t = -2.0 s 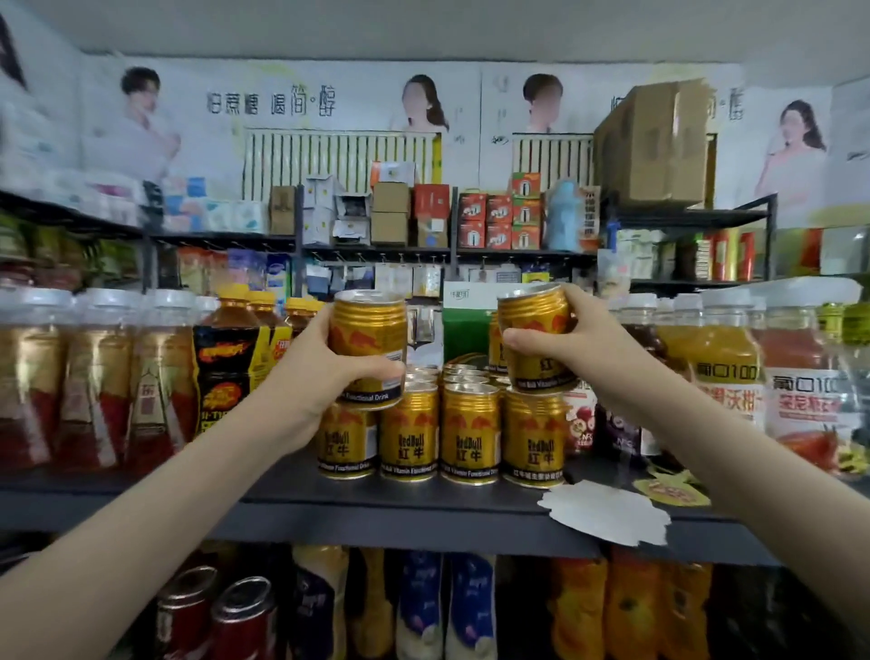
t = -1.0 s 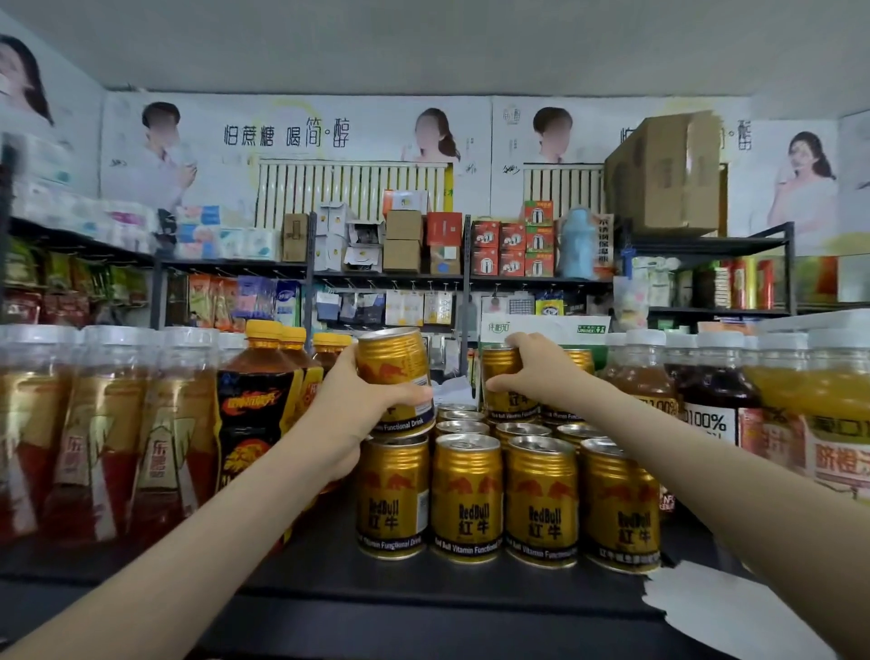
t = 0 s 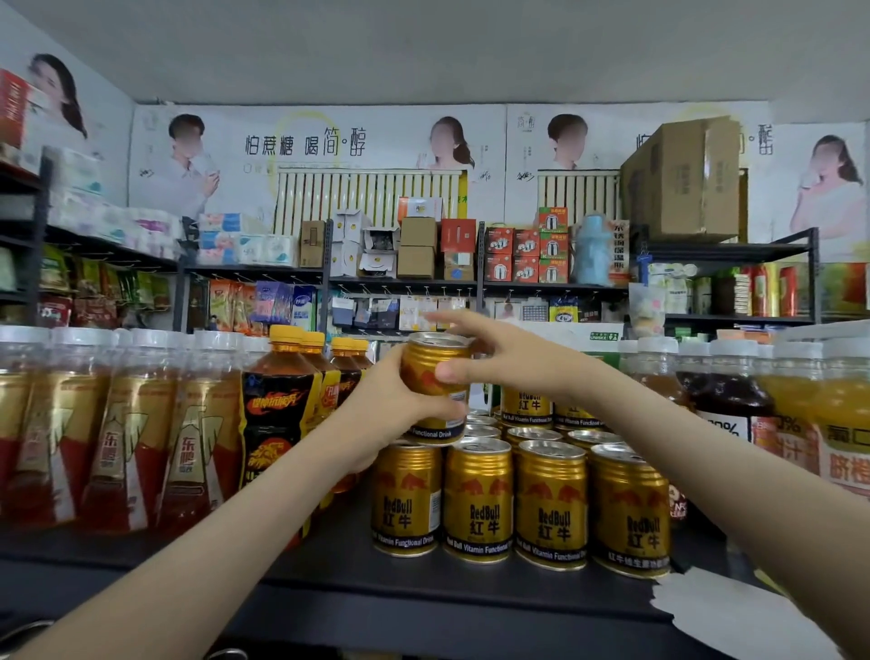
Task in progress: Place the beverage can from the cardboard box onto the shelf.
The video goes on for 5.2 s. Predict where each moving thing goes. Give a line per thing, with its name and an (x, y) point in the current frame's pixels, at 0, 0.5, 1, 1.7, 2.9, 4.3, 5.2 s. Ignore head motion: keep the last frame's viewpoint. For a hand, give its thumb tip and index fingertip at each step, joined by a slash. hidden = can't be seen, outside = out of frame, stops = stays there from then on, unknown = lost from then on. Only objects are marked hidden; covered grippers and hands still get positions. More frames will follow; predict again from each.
gold Red Bull can: (436, 385) (476, 383) (474, 384) stops
left hand: (471, 412)/(448, 354) (459, 463)/(447, 394) (444, 490)/(452, 443) (441, 486)/(445, 438) unknown
right hand: (429, 366)/(419, 309) (456, 373)/(456, 334) (478, 375)/(452, 339) (482, 393)/(475, 337) unknown

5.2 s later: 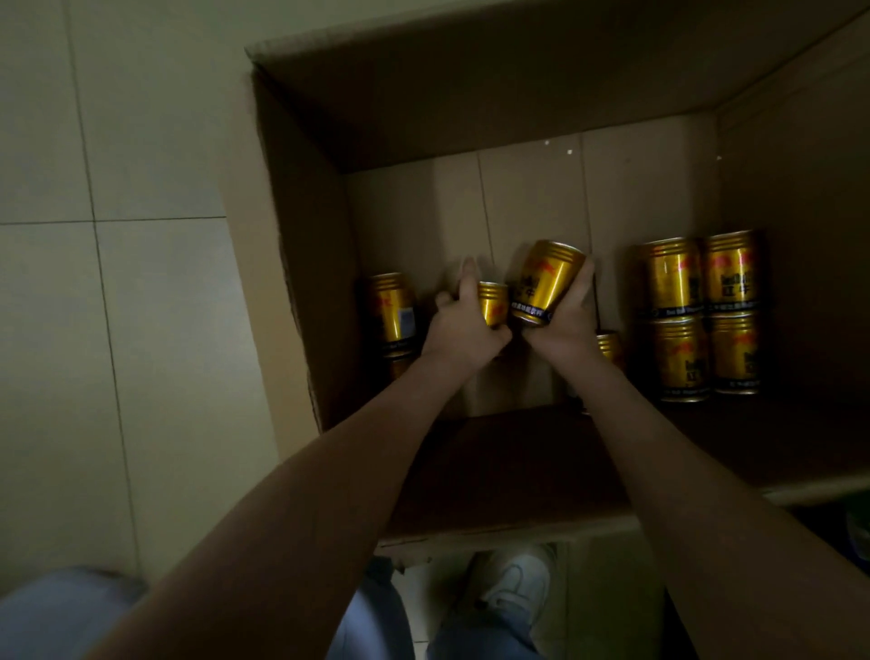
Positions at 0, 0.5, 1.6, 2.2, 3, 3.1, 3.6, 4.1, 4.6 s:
gold Red Bull can: (489, 308) (468, 300) hidden hidden hidden hidden hidden hidden hidden
gold Red Bull can: (546, 282) (569, 271) hidden hidden hidden hidden hidden hidden hidden
left hand: (509, 330)/(465, 255) (501, 309)/(405, 220) unknown
right hand: (514, 324)/(593, 261) (541, 267)/(585, 250) unknown

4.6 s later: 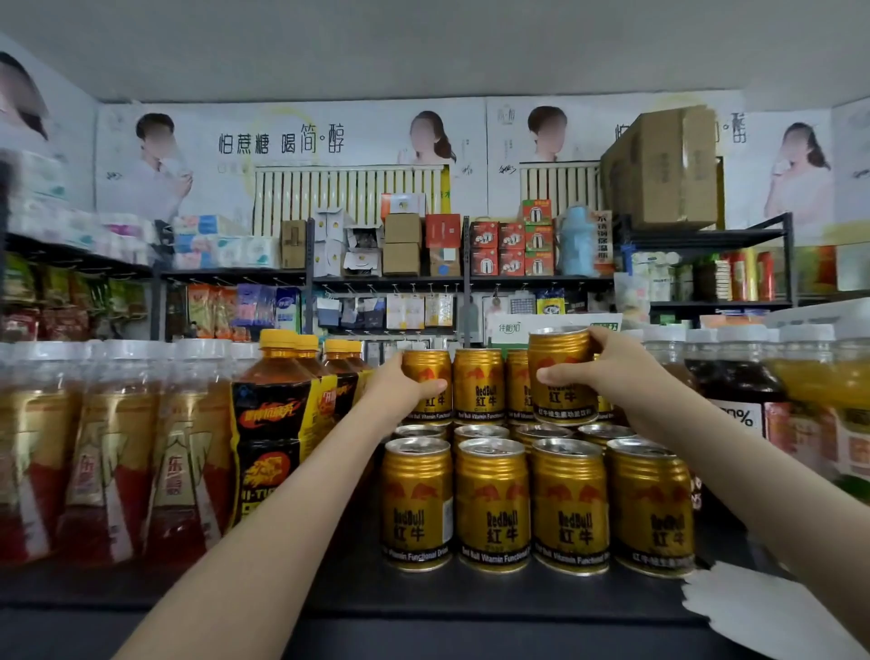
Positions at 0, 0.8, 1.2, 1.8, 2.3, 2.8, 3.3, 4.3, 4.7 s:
gold Red Bull can: (561, 374) (594, 387) (600, 393) stops
left hand: (451, 381)/(408, 350) (441, 406)/(431, 327) (438, 413)/(450, 339) (462, 382)/(458, 331) outside/(239, 598) unknown
right hand: (534, 378)/(549, 349) (582, 376)/(575, 332) (580, 420)/(564, 335) (574, 381)/(580, 308) (335, 644)/(340, 553) unknown

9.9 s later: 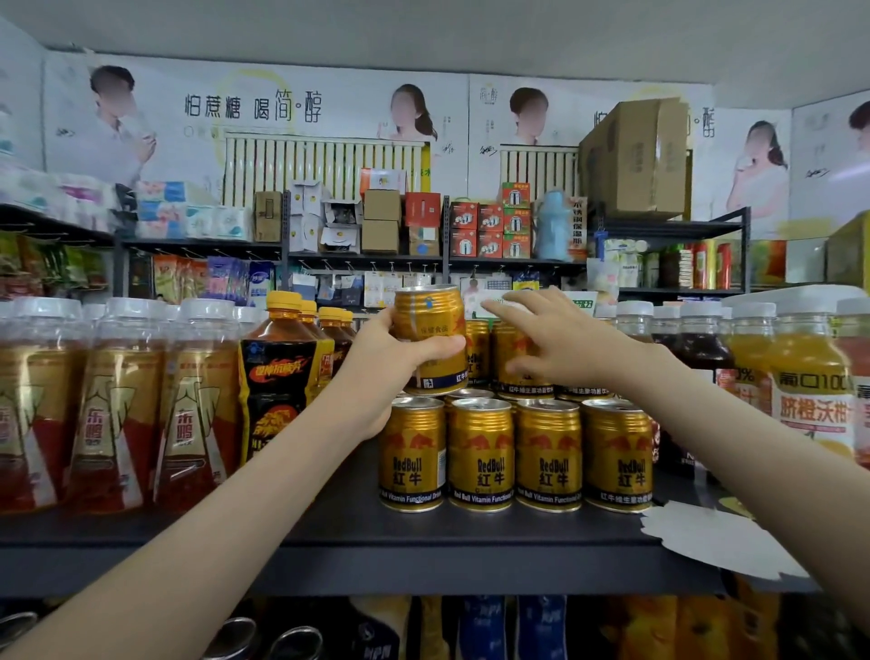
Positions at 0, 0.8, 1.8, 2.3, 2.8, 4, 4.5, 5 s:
gold Red Bull can: (432, 339) (462, 356) stops
left hand: (465, 342)/(446, 312) (444, 374)/(437, 350) (451, 451)/(447, 406) (378, 509)/(364, 459) unknown
right hand: (500, 363)/(478, 292) (429, 347)/(458, 315) (460, 382)/(451, 298) (413, 467)/(411, 399) outside unknown

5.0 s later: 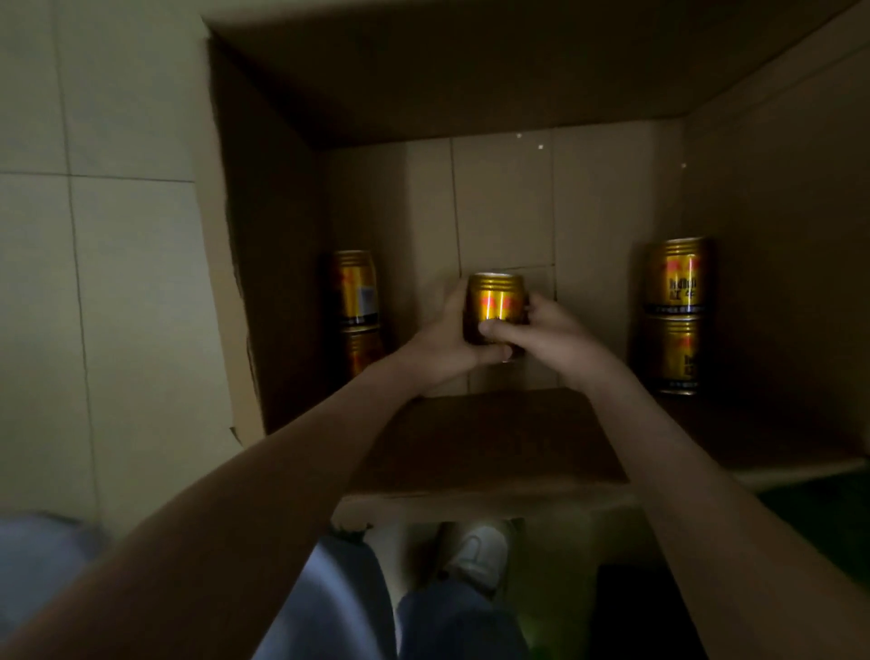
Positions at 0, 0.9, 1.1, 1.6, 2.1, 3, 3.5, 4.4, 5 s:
gold Red Bull can: (496, 312) (472, 268) (439, 230) hidden hidden hidden hidden hidden hidden
gold Red Bull can: (678, 276) (589, 257) (577, 247) hidden hidden hidden hidden hidden hidden
left hand: (509, 355)/(478, 278) (506, 306)/(472, 281) (499, 288)/(444, 250) unknown
right hand: (479, 328)/(492, 305) (554, 274)/(617, 249) (528, 257)/(591, 223) unknown

